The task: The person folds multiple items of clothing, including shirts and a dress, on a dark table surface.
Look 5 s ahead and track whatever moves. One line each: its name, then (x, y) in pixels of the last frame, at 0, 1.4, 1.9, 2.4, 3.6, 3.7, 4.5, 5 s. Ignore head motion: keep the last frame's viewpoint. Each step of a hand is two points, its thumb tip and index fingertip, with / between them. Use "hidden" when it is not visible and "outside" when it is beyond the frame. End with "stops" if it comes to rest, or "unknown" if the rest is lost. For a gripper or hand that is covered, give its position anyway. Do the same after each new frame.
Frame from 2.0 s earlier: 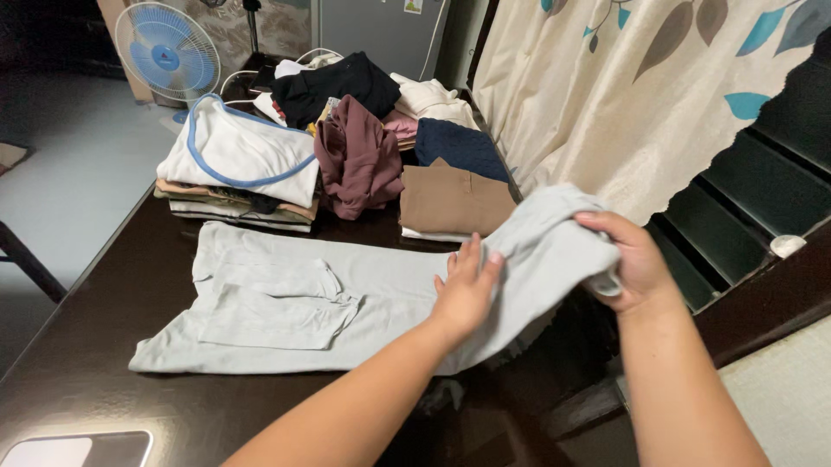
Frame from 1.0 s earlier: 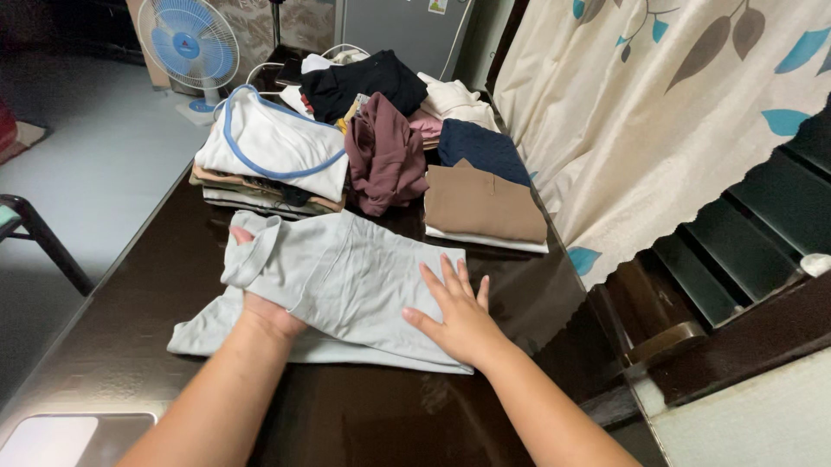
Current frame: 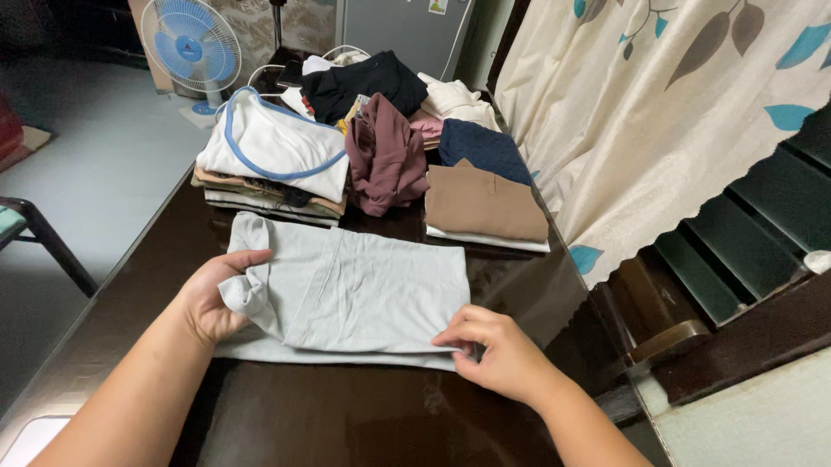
left hand: (263, 253)/(279, 271) (261, 241)/(248, 213) (287, 285)/(262, 269) (252, 323)/(236, 281) (218, 304)/(206, 275) (218, 291)/(219, 276) (272, 271)/(274, 243) (307, 261)/(287, 227)
right hand: (456, 356)/(439, 347) (342, 275)/(340, 248) (269, 234)/(261, 221) (264, 236)/(274, 227) (272, 224)/(280, 220) (274, 225)/(280, 219) (326, 218)/(315, 206) (354, 302)/(358, 260)

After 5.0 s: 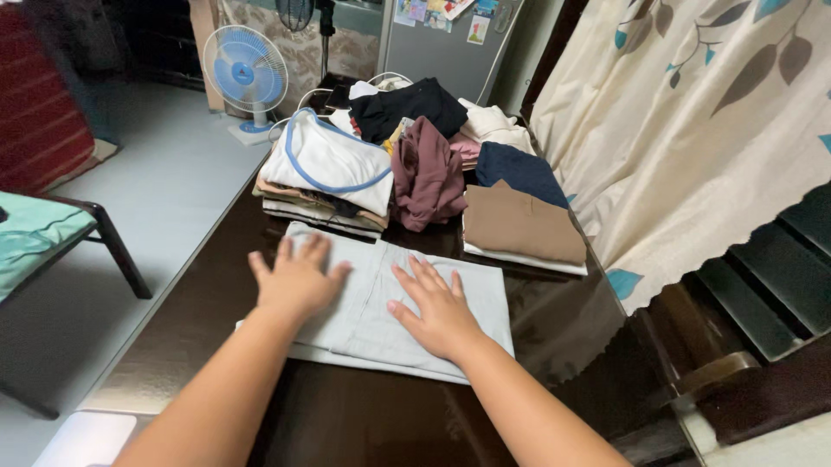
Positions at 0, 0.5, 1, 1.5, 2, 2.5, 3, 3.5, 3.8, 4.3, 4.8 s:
light grey long-sleeved shirt: (379, 306) (382, 302) (385, 300) (387, 300) (389, 300) (382, 308) (392, 307) (411, 308) (490, 318) (435, 327) (436, 322)
left hand: (346, 268)/(328, 236) (277, 292)/(249, 290) (283, 346)/(260, 319) (271, 299)/(261, 292) (281, 306)/(268, 289) (392, 265)/(392, 235) (401, 280)/(375, 238) (447, 315)/(428, 271) (495, 357)/(488, 306) (378, 236)/(419, 258) (399, 266)/(408, 254)
right hand: (390, 309)/(394, 270) (352, 359)/(358, 345) (354, 354)/(357, 344) (358, 348)/(359, 339) (358, 357)/(357, 348) (414, 306)/(422, 273) (455, 294)/(487, 263) (514, 304)/(516, 267) (592, 274)/(592, 237) (444, 288)/(443, 239) (465, 280)/(458, 259)

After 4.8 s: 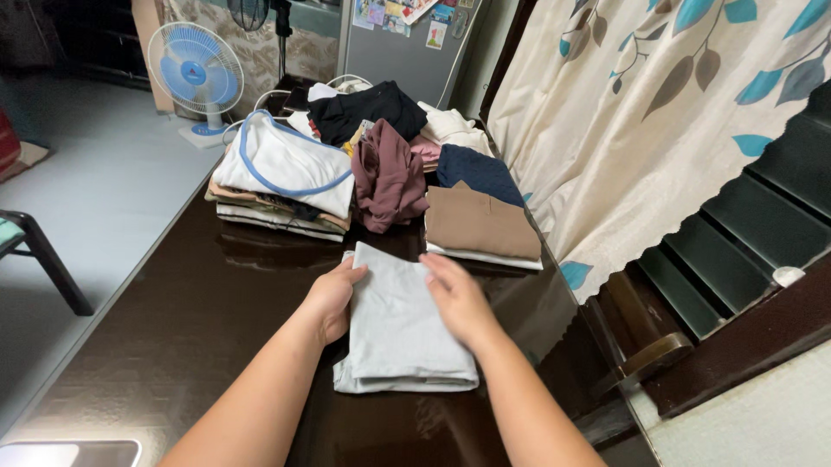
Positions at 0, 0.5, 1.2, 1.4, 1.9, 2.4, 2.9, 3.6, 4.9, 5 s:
light grey long-sleeved shirt: (403, 322) (405, 323) (413, 326) (414, 326) (461, 247) (423, 305) (418, 314) (427, 309) stops
folded tan shirt: (480, 222) (480, 222) (480, 222) (480, 222) (480, 222) (480, 222) (480, 222) (480, 222) (456, 245) (441, 246)
left hand: (365, 268)/(374, 256) (424, 309)/(412, 273) (421, 398)/(404, 284) (424, 394)/(403, 279) (364, 248)/(388, 251) (375, 282)/(365, 257) (368, 289)/(377, 258) (426, 330)/(417, 287) (409, 232)/(443, 227) (401, 227)/(436, 219)
right hand: (429, 278)/(423, 259) (417, 304)/(415, 276) (453, 296)/(445, 297) (443, 288)/(428, 289) (459, 220)/(449, 194) (402, 352)/(385, 317) (467, 307)/(470, 286) (430, 328)/(428, 289) (439, 275)/(429, 243) (466, 254)/(463, 232)

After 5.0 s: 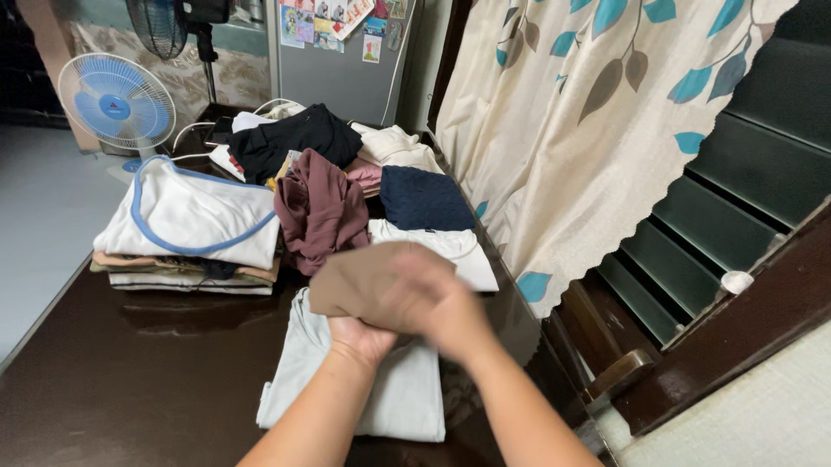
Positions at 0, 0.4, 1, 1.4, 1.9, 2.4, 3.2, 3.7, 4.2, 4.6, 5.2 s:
light grey long-sleeved shirt: (353, 376) (353, 376) (353, 376) (353, 376) (359, 448) (436, 354) (443, 272) hidden hidden hidden hidden
folded tan shirt: (382, 285) (378, 303) (359, 365) (362, 361) (374, 366) (435, 301) (436, 244) stops
mauve garment: (319, 210) (319, 210) (319, 210) (319, 210) (319, 210) (319, 210) (319, 210) (321, 190) (329, 207) (296, 255) (327, 370)
left hand: (340, 266)/(378, 251) (316, 265)/(365, 255) (301, 345)/(318, 321) (302, 328)/(295, 310) (351, 341)/(324, 344) (396, 272)/(404, 278) (404, 227)/(406, 233) (367, 202)/(357, 180) (346, 155)/(334, 151) (250, 147)/(260, 149) (238, 283)/(208, 255)
right hand: (409, 291)/(405, 265) (455, 287)/(420, 288) (420, 344)/(413, 331) (432, 341)/(438, 319) (447, 346)/(421, 353) (480, 274)/(467, 287) (467, 228)/(471, 237) (468, 223)/(480, 216) (370, 227)/(388, 176) (347, 325)/(337, 291) (420, 315)/(421, 288)

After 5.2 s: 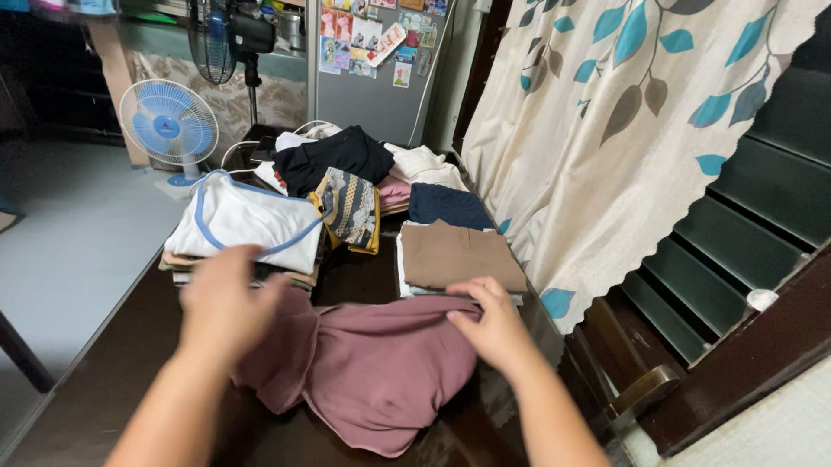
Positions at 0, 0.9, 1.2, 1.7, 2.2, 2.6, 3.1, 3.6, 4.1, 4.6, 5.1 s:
mauve garment: (364, 366) (369, 343) (365, 333) (367, 329) (370, 303) (364, 308) (372, 337) (361, 337) (356, 333) stops
left hand: (287, 280)/(262, 253) (352, 398)/(365, 341) (353, 364)/(351, 352) (304, 301)/(313, 281) (215, 252)/(210, 252) (153, 250)/(145, 240) (206, 259)/(216, 246) (346, 343)/(359, 310) (321, 285)/(315, 283) (331, 309)/(324, 277) (284, 302)/(308, 272)
right hand: (451, 319)/(452, 293) (412, 347)/(415, 333) (386, 388)/(392, 364) (454, 332)/(440, 308) (540, 287)/(540, 272) (554, 279)/(546, 268) (444, 342)/(440, 313) (442, 340)/(440, 328) (430, 350)/(430, 326) (462, 299)/(454, 298) (443, 327)/(447, 298)

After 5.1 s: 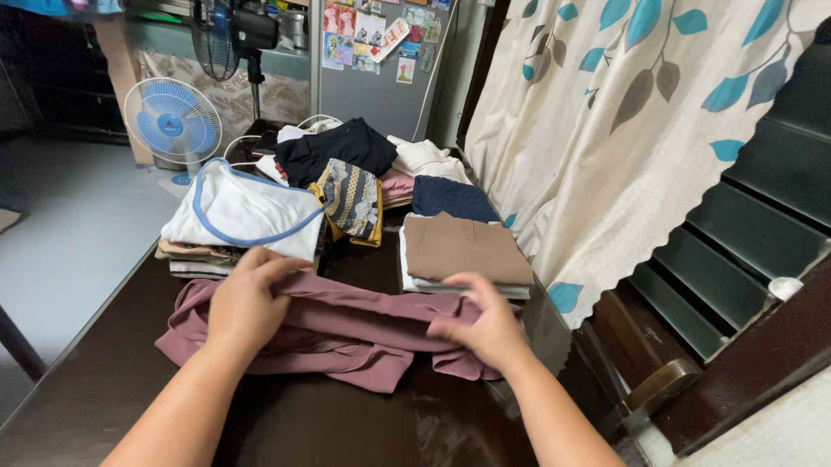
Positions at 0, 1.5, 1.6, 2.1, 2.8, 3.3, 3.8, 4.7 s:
mauve garment: (351, 327) (357, 324) (363, 328) (386, 323) (395, 328) (398, 302) (408, 360) (414, 326)
left hand: (281, 296)/(306, 266) (271, 243)/(287, 243) (315, 267)/(325, 255) (376, 306)/(360, 288) (334, 297)/(332, 272) (260, 247)/(282, 216) (392, 274)/(415, 241) (394, 293)/(400, 245)
right hand: (445, 322)/(449, 292) (456, 303)/(455, 289) (411, 323)/(412, 298) (362, 383)/(360, 342) (468, 306)/(471, 297) (568, 247)/(580, 258) (389, 319)/(386, 293) (376, 340)/(386, 304)

